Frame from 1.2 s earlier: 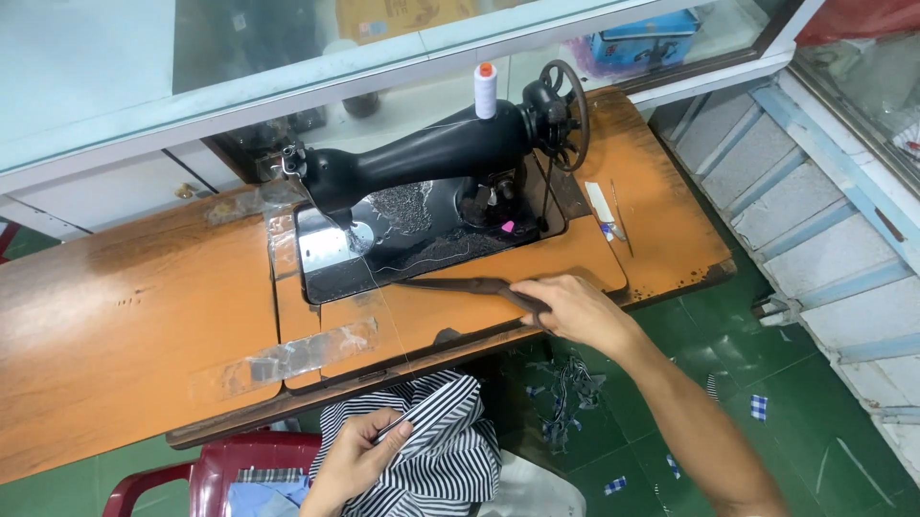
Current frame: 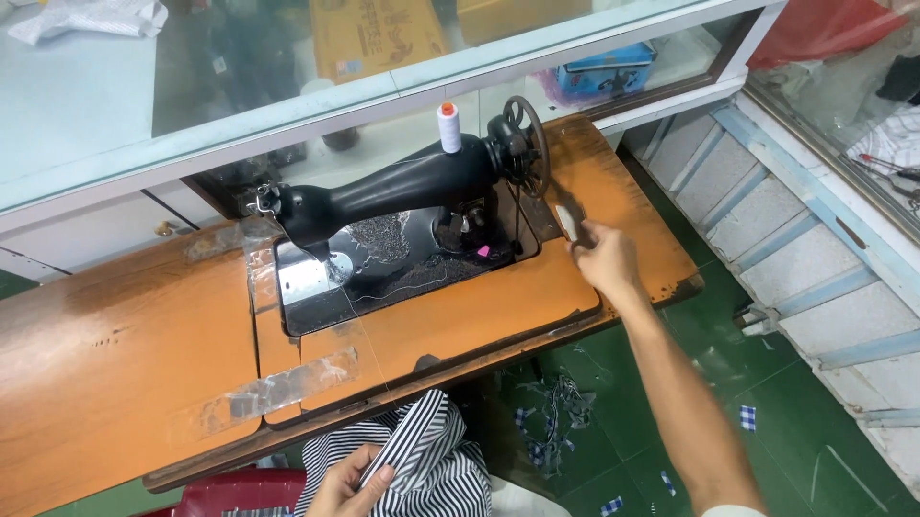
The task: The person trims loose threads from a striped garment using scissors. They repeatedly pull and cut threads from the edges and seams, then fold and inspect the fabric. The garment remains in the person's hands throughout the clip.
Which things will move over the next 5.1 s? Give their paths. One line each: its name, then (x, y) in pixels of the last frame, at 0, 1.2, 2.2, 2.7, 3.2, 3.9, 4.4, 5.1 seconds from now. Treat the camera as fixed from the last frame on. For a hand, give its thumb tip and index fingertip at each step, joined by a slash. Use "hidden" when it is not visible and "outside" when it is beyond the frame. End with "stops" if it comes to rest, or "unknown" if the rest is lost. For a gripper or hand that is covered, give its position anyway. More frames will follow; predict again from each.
large dark metal scissors: (565, 223) (533, 255) (533, 255) (533, 255) (533, 255) (533, 255) (533, 255) (552, 263)
black and white striped garment: (410, 462) (418, 463) (412, 492) stops
small flat white strip: (566, 221) (570, 218) (569, 272) (431, 397) (436, 402) (436, 402) (436, 402) hidden
thin dark stick tool: (586, 238) (586, 238) (586, 238) (586, 238) (609, 238) hidden hidden hidden
left hand: (393, 466)/(400, 468) (506, 512)/(514, 485) (375, 419)/(411, 376) (378, 422)/(406, 380) (378, 428)/(410, 387) (379, 430)/(402, 391) (368, 434)/(388, 398) (413, 448)/(411, 417)
right hand: (570, 246)/(582, 224) (579, 232)/(590, 240) (563, 284)/(570, 282) (447, 405)/(439, 397) (623, 252)/(642, 247) (482, 397)/(486, 399) (563, 288)/(566, 283) (544, 283)/(546, 266)

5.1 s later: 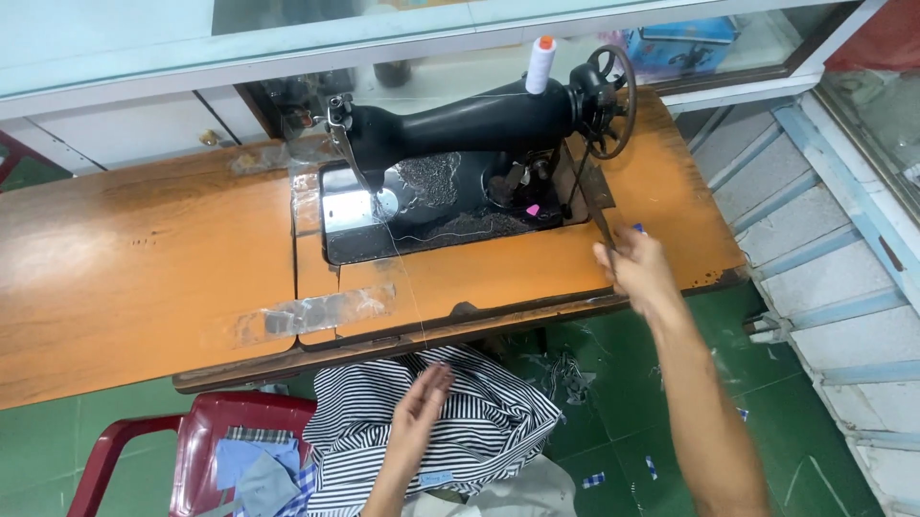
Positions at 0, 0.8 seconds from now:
large dark metal scissors: (604, 233) (575, 244)
left hand: (438, 391)/(435, 363) (493, 487)/(468, 451)
right hand: (593, 251)/(596, 236) (565, 255)/(562, 252)

